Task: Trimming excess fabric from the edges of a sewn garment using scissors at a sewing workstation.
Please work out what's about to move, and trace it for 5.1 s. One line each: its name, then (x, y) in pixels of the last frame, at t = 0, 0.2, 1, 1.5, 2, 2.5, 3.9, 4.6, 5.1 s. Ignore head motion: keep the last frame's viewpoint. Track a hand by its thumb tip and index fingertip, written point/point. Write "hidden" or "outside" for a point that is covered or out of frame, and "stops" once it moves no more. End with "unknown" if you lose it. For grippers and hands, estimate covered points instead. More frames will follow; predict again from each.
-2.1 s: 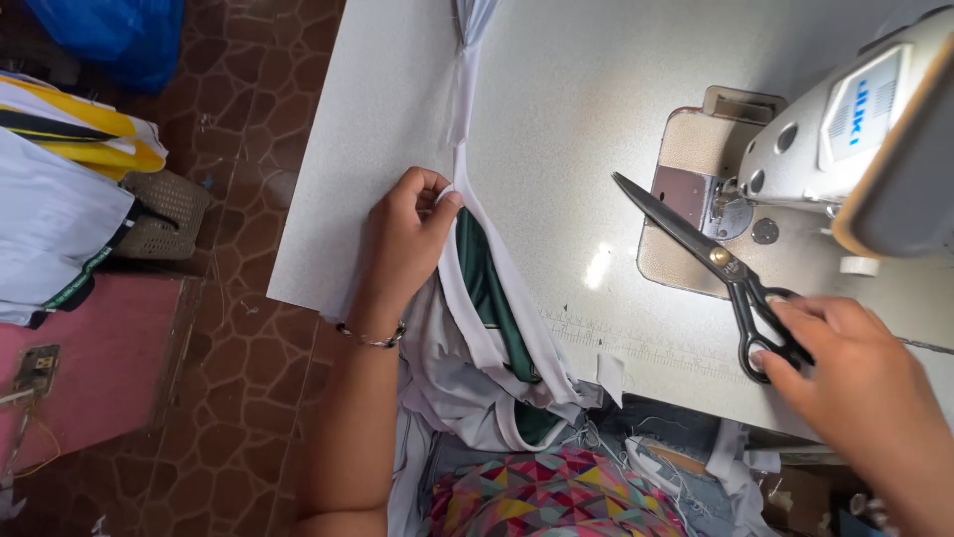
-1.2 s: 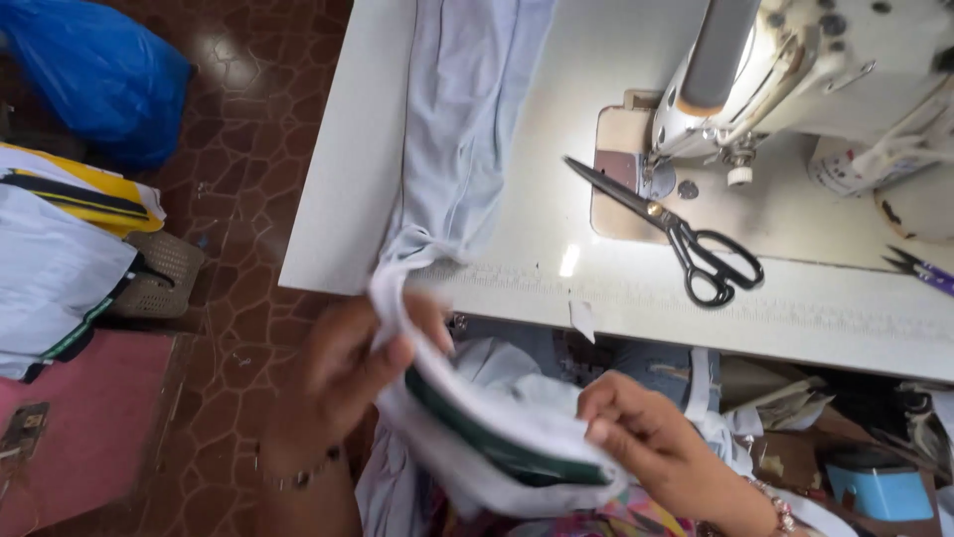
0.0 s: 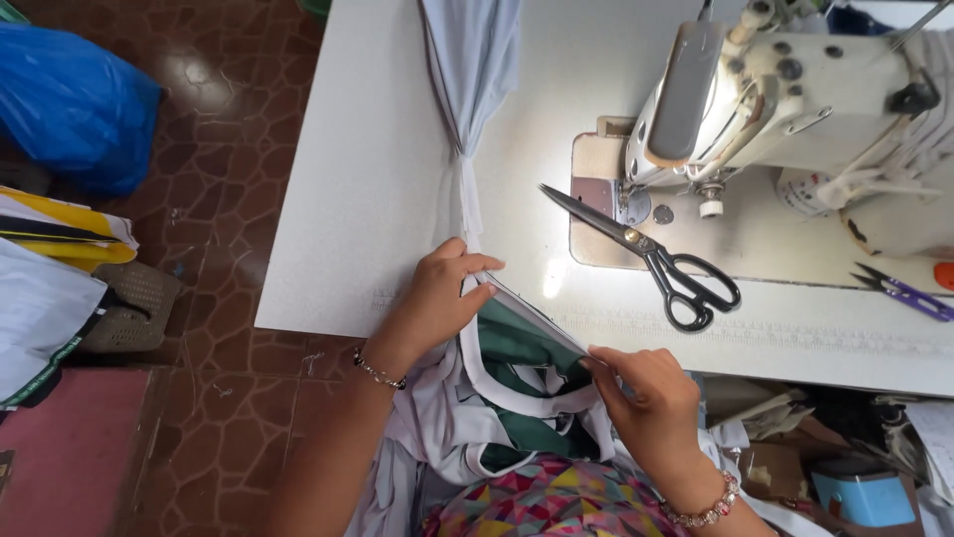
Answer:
large black tailor's scissors: (634, 237) (634, 237) (634, 237) (634, 237) (634, 237) (634, 237) (705, 411) (708, 436) (689, 431)
white and green jersey: (507, 388) (509, 388) outside (525, 359) (530, 353) (532, 368) (521, 325) (529, 318) (508, 333)
white and green jersey: (470, 67) (470, 67) (446, 206) (455, 108) stops
left hand: (490, 287)/(504, 258) (485, 298)/(481, 296) (548, 524)/outside (555, 236)/(557, 238) (541, 252)/(556, 242) (569, 305)/(577, 298) (606, 340)/(606, 343) (629, 353)/(632, 344) (634, 357)/(634, 356)
right hand: (592, 363)/(592, 356) (603, 367)/(602, 362) outside (613, 347)/(609, 332) (605, 356)/(602, 320) (607, 351)/(601, 330) (727, 491)/(759, 509) (768, 515)/(733, 514) (725, 525)/(746, 530)

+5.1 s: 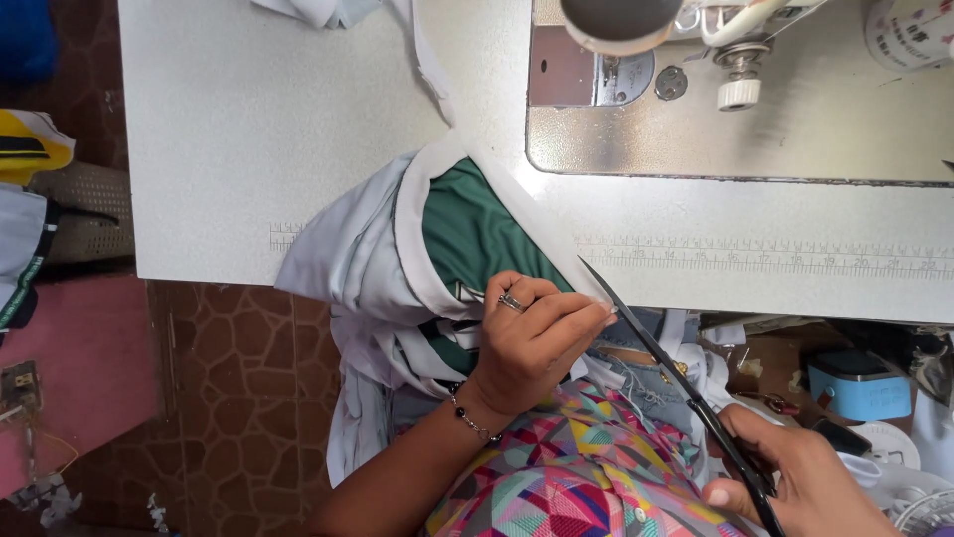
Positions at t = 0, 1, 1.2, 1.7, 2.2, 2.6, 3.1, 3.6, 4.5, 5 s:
large black tailor's scissors: (675, 371) (656, 351) (649, 345) (624, 315) (609, 289) (596, 276) (584, 257) (652, 250) (603, 414) (559, 382)
white and green jersey: (440, 283) (441, 269) (437, 272) (433, 264) (429, 261) (426, 264) (425, 266) (484, 307) (337, 362) (326, 354)
left hand: (607, 309)/(605, 310) (605, 309)/(601, 313) (605, 310)/(599, 312) (602, 312)/(596, 312) (599, 311)/(594, 312) (595, 313)/(591, 312) (592, 317)/(591, 314) (445, 143)/(448, 130) (424, 435)/(438, 373) (418, 425)/(435, 366)
right hand: (700, 470)/(724, 465) (682, 437)/(734, 454) (674, 436)/(725, 448) (646, 399)/(692, 422) (630, 376)/(697, 394) (618, 365)/(687, 380) (601, 346)/(668, 361) (691, 341)/(739, 354) (712, 445)/(739, 429) (681, 410)/(736, 388)

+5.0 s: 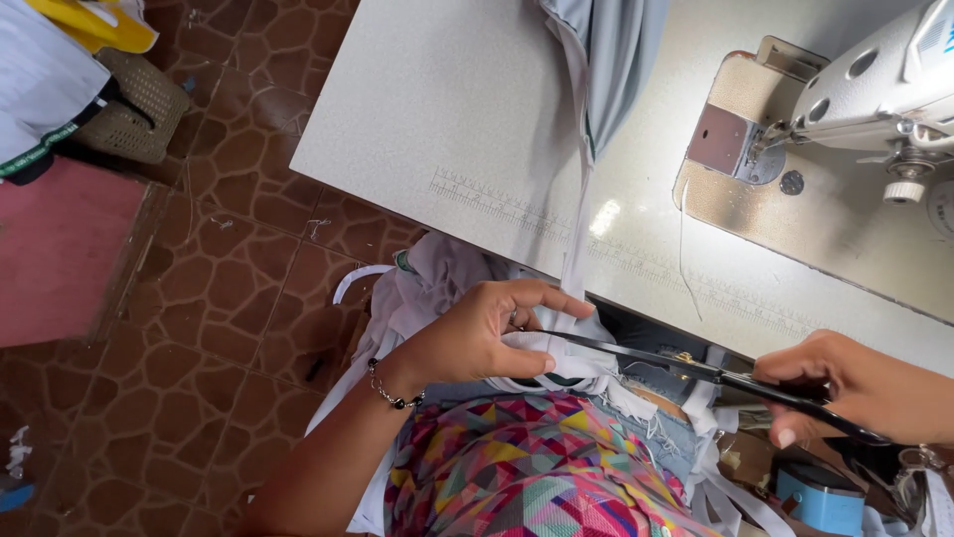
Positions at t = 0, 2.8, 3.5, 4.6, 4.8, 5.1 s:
large black tailor's scissors: (683, 365) (856, 265) stops
white and green jersey: (440, 291) (507, 357) stops
white and green jersey: (608, 60) outside (692, 31) (519, 175) (565, 160) (671, 108)
right hand: (757, 429)/(801, 424) (617, 169)/(621, 180) (698, 331)/(678, 334) (672, 371)/(659, 361) (716, 372)/(704, 361) (723, 489)/(691, 468)

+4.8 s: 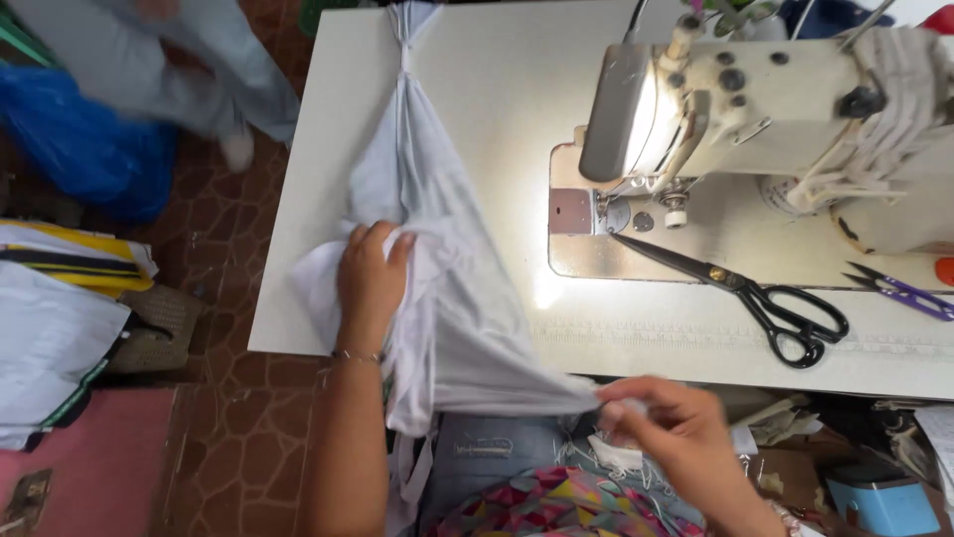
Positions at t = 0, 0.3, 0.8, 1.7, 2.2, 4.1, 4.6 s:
large black tailor's scissors: (718, 274) (718, 274) (718, 274) (739, 278) (856, 331) (835, 257) (819, 261)
white and green jersey: (425, 283) (454, 237) (431, 228) (443, 252) (442, 261) (426, 221) (419, 224)
left hand: (404, 240)/(393, 231) (307, 182)/(268, 145) (510, 267)/(510, 217) (503, 418)/(503, 406) (490, 429)/(497, 424) (570, 269)/(572, 252) (391, 268)/(384, 220)
right hand: (612, 412)/(604, 404) (572, 525)/(556, 514) (549, 347)/(544, 320) (783, 342)/(799, 305) (913, 424)/(889, 421) (860, 338)/(879, 323) (503, 399)/(489, 404)

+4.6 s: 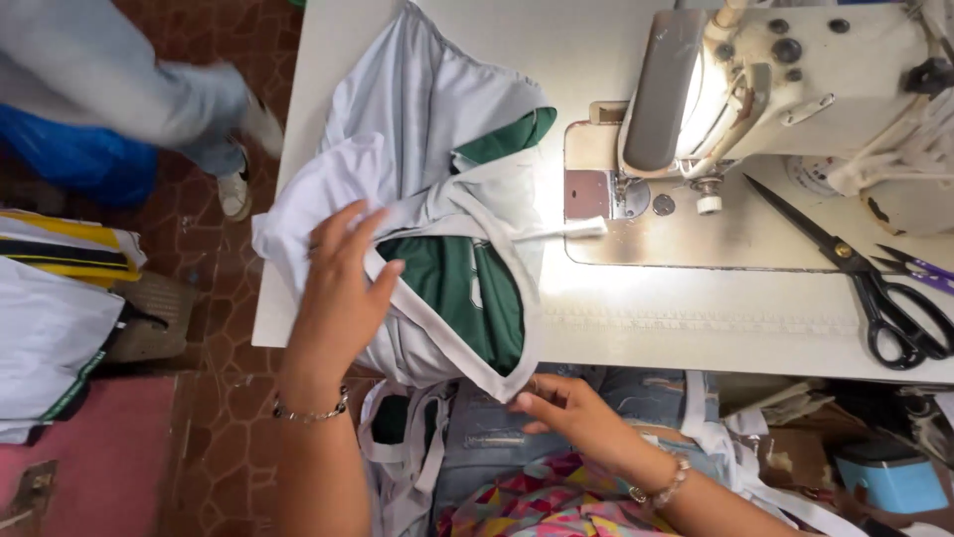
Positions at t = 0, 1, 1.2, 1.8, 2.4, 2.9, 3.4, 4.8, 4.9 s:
large black tailor's scissors: (844, 252) (844, 252) (844, 252) (844, 252) (847, 249) (792, 323) (687, 435) (680, 447) (682, 450)
white and green jersey: (425, 216) (350, 485) (473, 382) (492, 309) (487, 305) (481, 306) (478, 309) (482, 315) (484, 315)
white and green jersey: hidden (408, 55) (413, 138) stops
right hand: (517, 398)/(501, 401) outside (603, 381)/(594, 385) (614, 347)/(604, 328) (903, 329)/(915, 287) (848, 445)/(837, 411) (744, 526)/outside (726, 534)/outside (724, 536)/outside

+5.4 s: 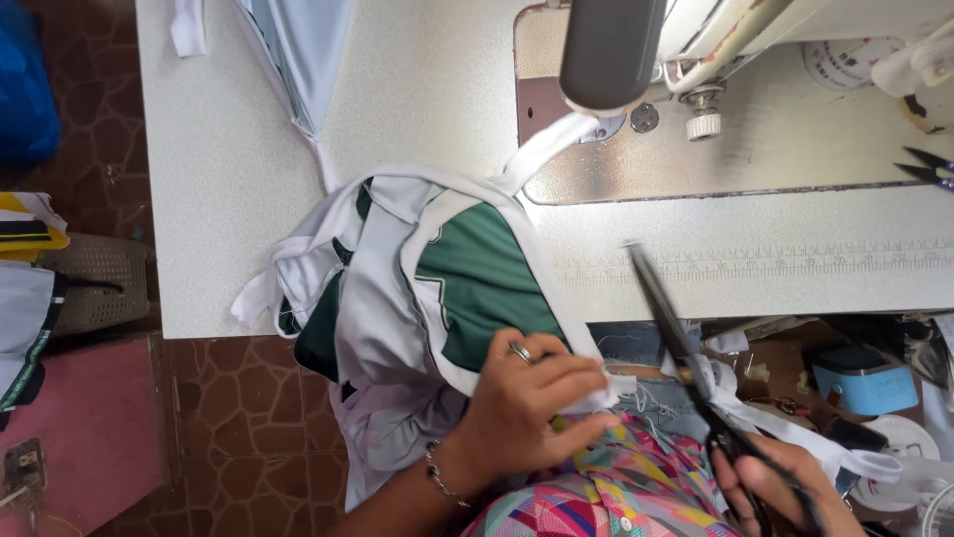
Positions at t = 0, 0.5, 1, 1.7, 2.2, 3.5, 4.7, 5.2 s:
large black tailor's scissors: (687, 370) (687, 405) (711, 360) (574, 299) (587, 295) (664, 371) (779, 224) (779, 224)
white and green jersey: (417, 313) (427, 329) (433, 325) (424, 313) (422, 316) (375, 326) (456, 400) (418, 437)
left hand: (598, 385)/(597, 372) (505, 227)/(521, 218) (499, 224)/(485, 211) (472, 209)/(477, 206) (474, 213)/(478, 212) (467, 298)/(492, 288) (419, 350)/(417, 348) (397, 395)/(411, 391)
right hand: (728, 455)/(734, 495) (720, 497)/(731, 501) (785, 419)/(753, 461) (634, 381)/(671, 405) (645, 382)/(710, 384) (727, 416)/(784, 419) (668, 430)/(658, 410) (507, 366)/(511, 356)

